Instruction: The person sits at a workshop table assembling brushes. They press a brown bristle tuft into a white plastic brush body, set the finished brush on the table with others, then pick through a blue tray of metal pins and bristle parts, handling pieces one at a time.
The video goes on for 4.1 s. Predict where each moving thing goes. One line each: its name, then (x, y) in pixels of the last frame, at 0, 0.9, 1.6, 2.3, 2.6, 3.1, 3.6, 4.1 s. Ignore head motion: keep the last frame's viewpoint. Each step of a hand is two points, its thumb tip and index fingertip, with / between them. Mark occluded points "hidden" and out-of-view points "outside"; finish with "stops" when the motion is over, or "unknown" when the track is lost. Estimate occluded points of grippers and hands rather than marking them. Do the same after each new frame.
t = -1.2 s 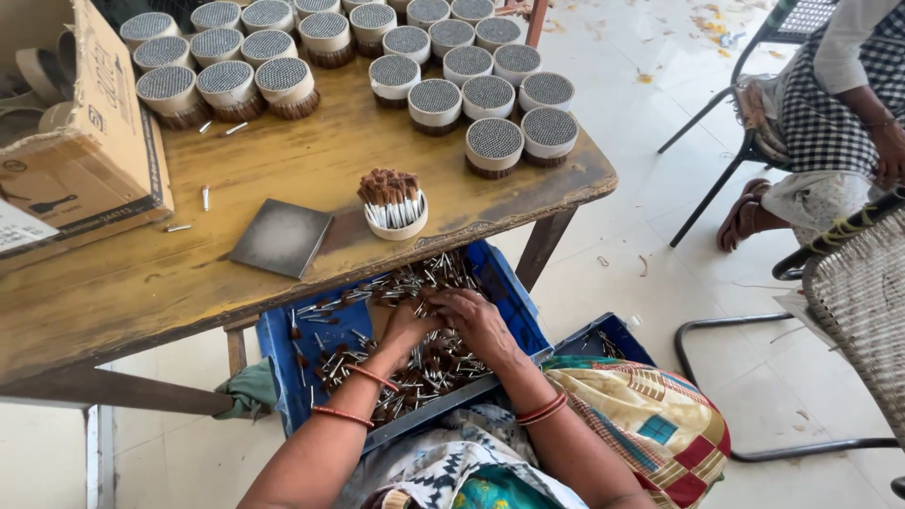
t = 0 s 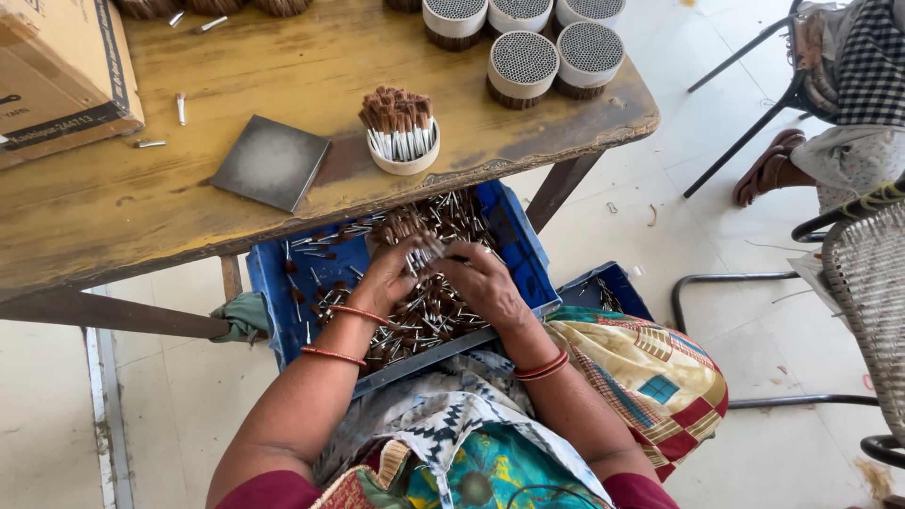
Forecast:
bunch of brown-bristled brush heads with metal ferrules: (412, 245) (423, 240) (424, 241) (433, 249) (426, 242) (434, 245) (424, 242) (438, 255)
left hand: (424, 235)/(427, 232) (444, 257)/(442, 237) (446, 261)/(443, 242) (454, 255)/(450, 238) (451, 258)/(445, 230) (455, 260)/(452, 240) (443, 245)/(438, 234) (456, 252)/(464, 241)
right hand: (445, 279)/(434, 266) (452, 254)/(449, 241) (451, 255)/(451, 242) (465, 241)/(468, 236) (453, 257)/(456, 244) (458, 244)/(457, 227) (446, 256)/(449, 235) (465, 237)/(455, 236)

